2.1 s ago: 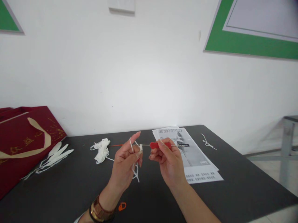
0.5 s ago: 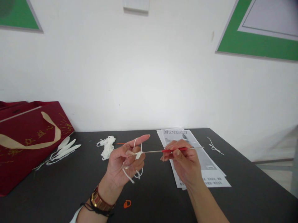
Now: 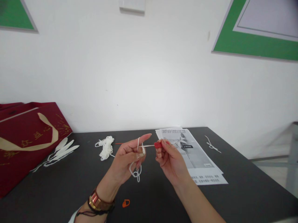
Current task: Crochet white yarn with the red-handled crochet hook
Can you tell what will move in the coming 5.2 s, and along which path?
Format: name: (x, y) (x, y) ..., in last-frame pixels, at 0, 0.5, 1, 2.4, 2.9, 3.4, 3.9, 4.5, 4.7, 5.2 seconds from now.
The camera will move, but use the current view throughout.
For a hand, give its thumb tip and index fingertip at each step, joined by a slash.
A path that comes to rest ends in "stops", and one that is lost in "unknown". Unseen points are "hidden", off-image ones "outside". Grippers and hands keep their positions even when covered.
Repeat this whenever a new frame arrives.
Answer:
red-handled crochet hook: (159, 145) (161, 144) (160, 145) (158, 152) (163, 152) (166, 156) (165, 156) (164, 158) (163, 158) (160, 158)
white yarn crochet piece: (142, 151) (145, 150) (145, 151) (145, 152) (149, 153) (151, 154) (149, 155) (148, 155) (147, 154) (145, 155)
left hand: (144, 154)/(150, 136) (145, 153)/(149, 135) (143, 152)/(151, 136) (153, 153)/(154, 137) (145, 153)/(149, 134) (145, 153)/(150, 135) (146, 154)/(151, 136) (145, 152)/(148, 130) (144, 153)/(147, 131) (143, 150)/(144, 129)
right hand: (162, 141)/(159, 142) (163, 140)/(159, 142) (163, 141)/(158, 144) (148, 155)/(148, 149) (154, 154)/(156, 152) (154, 156)/(159, 154) (153, 157)/(158, 155) (152, 157)/(157, 156) (149, 157)/(153, 156) (147, 157)/(149, 145)

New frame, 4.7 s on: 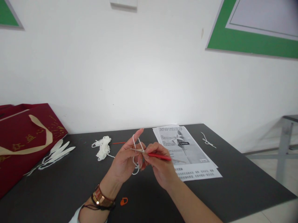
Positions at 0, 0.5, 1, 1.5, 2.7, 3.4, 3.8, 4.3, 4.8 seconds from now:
red-handled crochet hook: (158, 156) (155, 156) (156, 156) (155, 158) (157, 144) (155, 154) (150, 151) (151, 150) (159, 149)
white yarn crochet piece: (142, 153) (140, 153) (140, 155) (140, 155) (139, 147) (138, 148) (133, 150) (130, 156) (130, 161)
left hand: (140, 151)/(143, 129) (138, 148)/(140, 128) (139, 151)/(142, 130) (137, 152)/(142, 130) (135, 148)/(129, 122) (138, 145)/(126, 122) (128, 147)/(127, 121) (125, 153)/(130, 124) (124, 156)/(131, 126)
right hand: (145, 155)/(148, 154) (143, 155)/(145, 144) (142, 156)/(147, 153) (140, 159)/(147, 156) (159, 139)/(153, 143) (151, 155)/(149, 148) (152, 152)/(147, 147) (157, 146)/(150, 148) (164, 143)/(157, 147)

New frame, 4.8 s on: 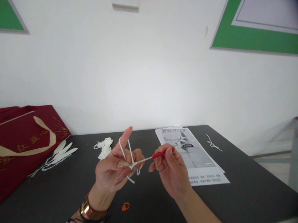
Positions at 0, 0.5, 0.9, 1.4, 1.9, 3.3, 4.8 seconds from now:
red-handled crochet hook: (162, 153) (168, 155) (173, 163) (174, 176) (158, 194) (166, 173) (161, 150)
white yarn crochet piece: (132, 166) (133, 167) (135, 164) (137, 158) (135, 155) (135, 155) (142, 152)
left hand: (126, 161)/(132, 129) (125, 161)/(134, 129) (127, 159)/(134, 129) (129, 154)/(134, 127) (130, 151)/(135, 125) (130, 150)/(122, 121) (142, 155)/(136, 127)
right hand: (167, 147)/(160, 151) (173, 152)/(166, 156) (176, 162)/(169, 162) (172, 179)/(164, 173) (154, 201)/(149, 186) (161, 174)/(156, 168) (163, 145)/(157, 147)

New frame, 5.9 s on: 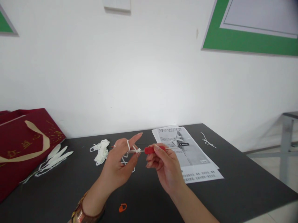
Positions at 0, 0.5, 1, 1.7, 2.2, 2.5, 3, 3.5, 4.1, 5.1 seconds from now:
red-handled crochet hook: (153, 150) (151, 151) (155, 151) (144, 169) (154, 157) (156, 156) (159, 160) (161, 164) (162, 160) (154, 149)
white yarn crochet piece: (138, 151) (136, 154) (134, 152) (129, 158) (124, 157) (122, 158) (122, 159) (124, 159) (125, 161) (137, 151)
left hand: (136, 153)/(140, 134) (137, 156)/(136, 132) (137, 150)/(115, 126) (131, 154)/(123, 126) (126, 157)/(122, 125) (124, 159)/(121, 124) (124, 160)/(123, 124) (126, 161)/(128, 125) (125, 163)/(126, 127) (141, 154)/(136, 130)
right hand: (155, 144)/(150, 148) (153, 146)/(148, 150) (156, 149)/(151, 149) (143, 171)/(135, 164) (155, 157)/(150, 156) (157, 156)/(153, 155) (159, 160)/(155, 160) (160, 165)/(155, 164) (163, 161)/(159, 160) (156, 144)/(152, 145)

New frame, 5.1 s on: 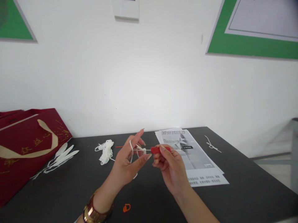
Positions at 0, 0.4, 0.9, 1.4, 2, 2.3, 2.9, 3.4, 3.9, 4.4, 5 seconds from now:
red-handled crochet hook: (160, 150) (160, 148) (154, 165) (164, 153) (167, 153) (166, 149) (161, 153) (162, 152) (163, 151) (161, 156) (153, 166)
white yarn crochet piece: (142, 151) (142, 150) (142, 151) (137, 149) (134, 150) (137, 152) (147, 152) (149, 150) (150, 150) (148, 154) (142, 155)
left hand: (147, 155)/(143, 131) (146, 151)/(138, 129) (146, 148)/(132, 129) (139, 149)/(132, 125) (137, 150)/(129, 124) (140, 150)/(130, 124) (150, 150)/(140, 130) (148, 154)/(146, 136) (150, 154)/(149, 137) (148, 152)/(142, 130) (143, 150)/(136, 129)
right hand: (162, 145)/(157, 147) (162, 144)/(158, 145) (154, 168)/(148, 159) (165, 154)/(161, 151) (170, 154)/(166, 152) (169, 146)/(164, 146) (155, 151)/(154, 148) (154, 151)/(152, 147) (153, 150)/(152, 147) (151, 155)/(149, 151) (148, 165)/(143, 158)

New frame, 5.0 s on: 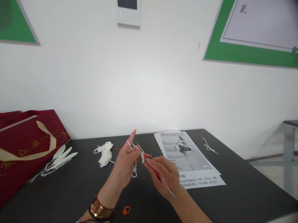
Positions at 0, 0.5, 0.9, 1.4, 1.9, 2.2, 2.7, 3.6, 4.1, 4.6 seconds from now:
red-handled crochet hook: (153, 167) (150, 167) (148, 167) (148, 169) (153, 170) (161, 160) (160, 154) (168, 152) (164, 154) (165, 153)
white yarn crochet piece: (142, 157) (140, 157) (141, 155) (140, 156) (142, 154) (145, 152) (150, 154) (159, 158) (156, 162) (156, 160)
left hand: (143, 152)/(136, 131) (141, 153)/(141, 134) (144, 153)/(141, 132) (143, 152)/(138, 130) (140, 152)/(130, 128) (144, 151)/(127, 127) (148, 154)/(136, 129) (128, 145)/(132, 143) (144, 141)/(155, 142) (140, 142)/(150, 140)

